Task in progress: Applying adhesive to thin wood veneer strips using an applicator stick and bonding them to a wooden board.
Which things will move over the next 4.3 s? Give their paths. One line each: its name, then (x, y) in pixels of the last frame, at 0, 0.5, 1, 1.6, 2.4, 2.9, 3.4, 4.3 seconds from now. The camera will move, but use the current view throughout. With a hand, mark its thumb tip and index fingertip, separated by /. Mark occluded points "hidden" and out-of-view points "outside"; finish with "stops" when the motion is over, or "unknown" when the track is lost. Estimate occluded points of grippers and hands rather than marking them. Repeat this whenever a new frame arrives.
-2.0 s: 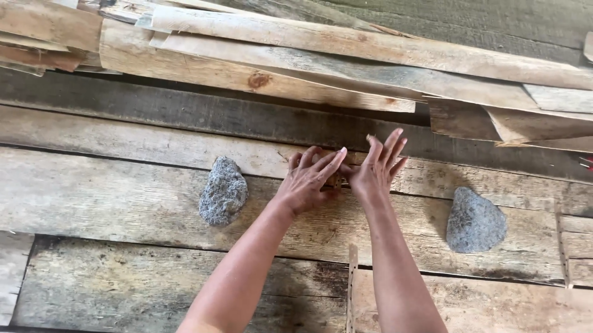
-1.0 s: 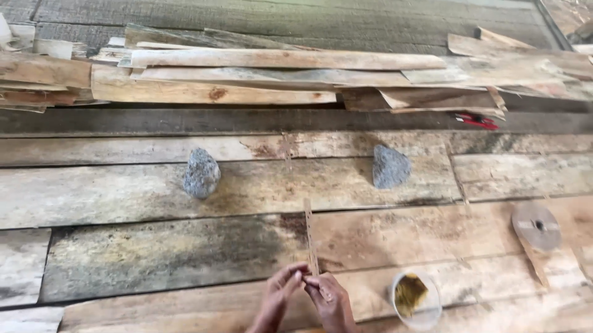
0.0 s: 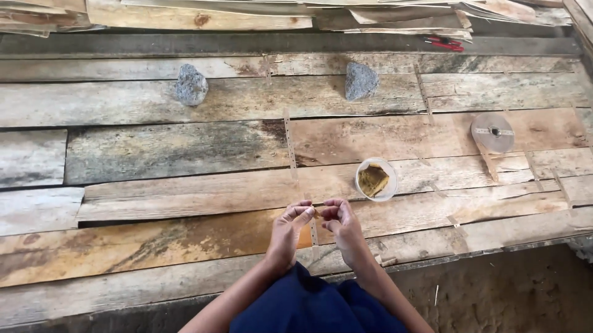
left hand: (314, 210)/(317, 213) (339, 208)/(348, 209) (352, 210)/(331, 183) (317, 219)/(311, 203) (296, 186)/(291, 167) (296, 179)/(291, 164) (294, 176)/(291, 163) (283, 168)/(278, 153)
right hand: (324, 224)/(325, 203) (345, 216)/(346, 215) (381, 208)/(383, 210) (381, 179)/(384, 179) (302, 174)/(302, 171) (303, 170)/(304, 170) (306, 170)/(313, 166) (274, 137)/(278, 119)

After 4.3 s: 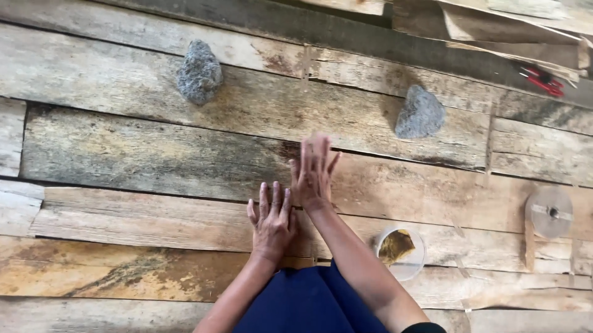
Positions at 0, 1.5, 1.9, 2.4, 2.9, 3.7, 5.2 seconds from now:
roll of brown paper tape: (550, 212) (543, 224) (530, 262) (510, 280) (465, 293) outside outside
left hand: (292, 209)/(290, 189) (496, 287)/(500, 269) (510, 247)/(501, 250) (472, 272)/(465, 258) (452, 299)/(450, 270) outside outside/(414, 315)
right hand: (290, 160)/(301, 138) (511, 225)/(534, 217) (501, 288)/(523, 268) (510, 320)/(539, 316) (490, 329)/(495, 329) outside (464, 287)/(462, 289)

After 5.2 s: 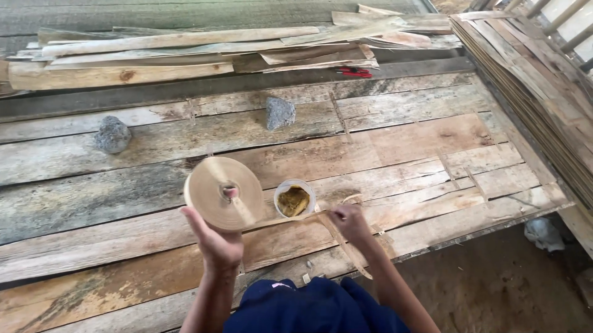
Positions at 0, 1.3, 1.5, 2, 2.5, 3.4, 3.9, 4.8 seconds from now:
roll of brown paper tape: (225, 193) (210, 194) (209, 190) (253, 198) (253, 197) (202, 207) (180, 217) (279, 250)
clear plastic cup with yellow sponge: (295, 200) (295, 200) (295, 200) (295, 200) (295, 200) (295, 200) (295, 200) (303, 218)
long perforated paper tape strip: (339, 227) (362, 237) (357, 240) (363, 235) (356, 238) (356, 247) (343, 259) (354, 232)
left hand: (187, 209)/(201, 179) (171, 199)/(181, 179) (174, 197)/(179, 181) (227, 213)/(244, 189) (225, 213)/(236, 193) (166, 228)/(175, 207) (154, 223)/(158, 205) (285, 286)/(283, 257)
right hand: (328, 214)/(330, 218) (300, 234)/(301, 234) (326, 228)/(329, 211) (277, 243)/(280, 245) (296, 270)/(277, 250) (307, 256)/(303, 256) (333, 243)/(331, 243) (323, 218)/(333, 206)

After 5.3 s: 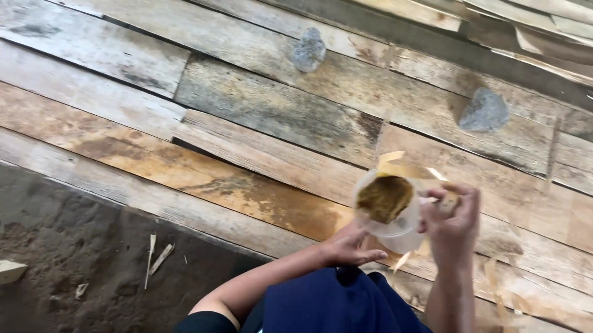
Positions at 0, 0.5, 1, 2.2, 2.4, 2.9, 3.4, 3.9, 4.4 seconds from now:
roll of brown paper tape: (400, 229) (404, 215) stops
clear plastic cup with yellow sponge: (386, 202) (301, 156) (338, 173) (320, 153) stops
long perforated paper tape strip: (445, 190) (331, 171) (356, 187) (313, 171) (322, 166) (324, 162) (325, 160) (222, 90) (249, 160)
left hand: (383, 256)/(387, 220) (298, 228)/(302, 226) (279, 200)/(287, 201) (286, 181)/(288, 193) (286, 178)/(288, 187) (305, 171)/(302, 182) (294, 148)/(291, 159) (205, 102)/(212, 115) (235, 166)/(265, 170)
right hand: (429, 205)/(447, 187) (321, 164)/(337, 161) (344, 189)/(363, 186) (348, 130)/(368, 121) (398, 130)/(420, 116) (330, 171)/(345, 146) (318, 203)/(321, 168) (322, 198)/(321, 163) (251, 119)/(258, 108)

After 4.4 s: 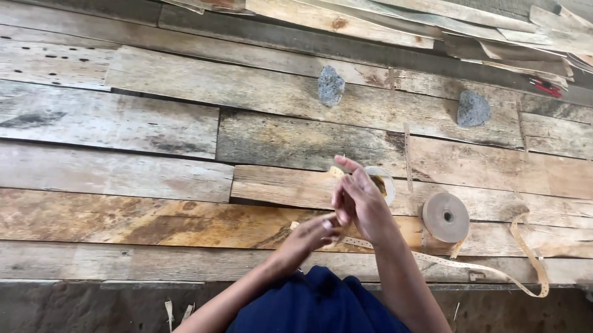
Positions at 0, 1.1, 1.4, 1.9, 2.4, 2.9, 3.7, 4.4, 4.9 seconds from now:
long perforated paper tape strip: (341, 215) (308, 205) (306, 193) (279, 215) (263, 214) stops
left hand: (331, 225)/(342, 214) (313, 232)/(319, 232) (272, 229)/(279, 211) (252, 200)/(254, 179) (249, 187)/(256, 169) (251, 185)/(260, 167) (251, 188)/(268, 169) (257, 191)/(268, 172) (255, 190)/(270, 179)
right hand: (345, 178)/(334, 161) (313, 193)/(312, 191) (308, 191)/(309, 191) (282, 201)/(280, 203) (267, 187)/(269, 190) stops

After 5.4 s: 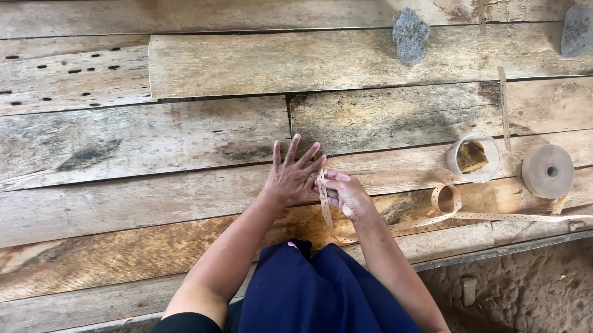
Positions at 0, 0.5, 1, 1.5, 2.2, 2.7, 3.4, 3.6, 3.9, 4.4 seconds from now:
long perforated paper tape strip: (326, 211) (332, 211) (332, 218) (365, 228) (363, 227) (363, 227) (363, 226) (364, 228) (366, 225) (367, 224)
left hand: (308, 177)/(323, 157) (307, 176)/(323, 155) (309, 174)/(323, 154) (320, 168)/(322, 154) (319, 167)/(321, 154) (323, 172)/(319, 149) (324, 186)/(322, 150) (321, 188)/(325, 172) (327, 193)/(325, 172) (324, 203)/(322, 172)
right hand: (326, 180)/(325, 174) (327, 195)/(334, 186) (328, 209)/(334, 193) (325, 208)/(332, 190) (324, 210)/(331, 193) (322, 210)/(332, 191) (321, 209)/(332, 190) (322, 209)/(332, 190) (323, 208)/(332, 191) (322, 214)/(334, 204)

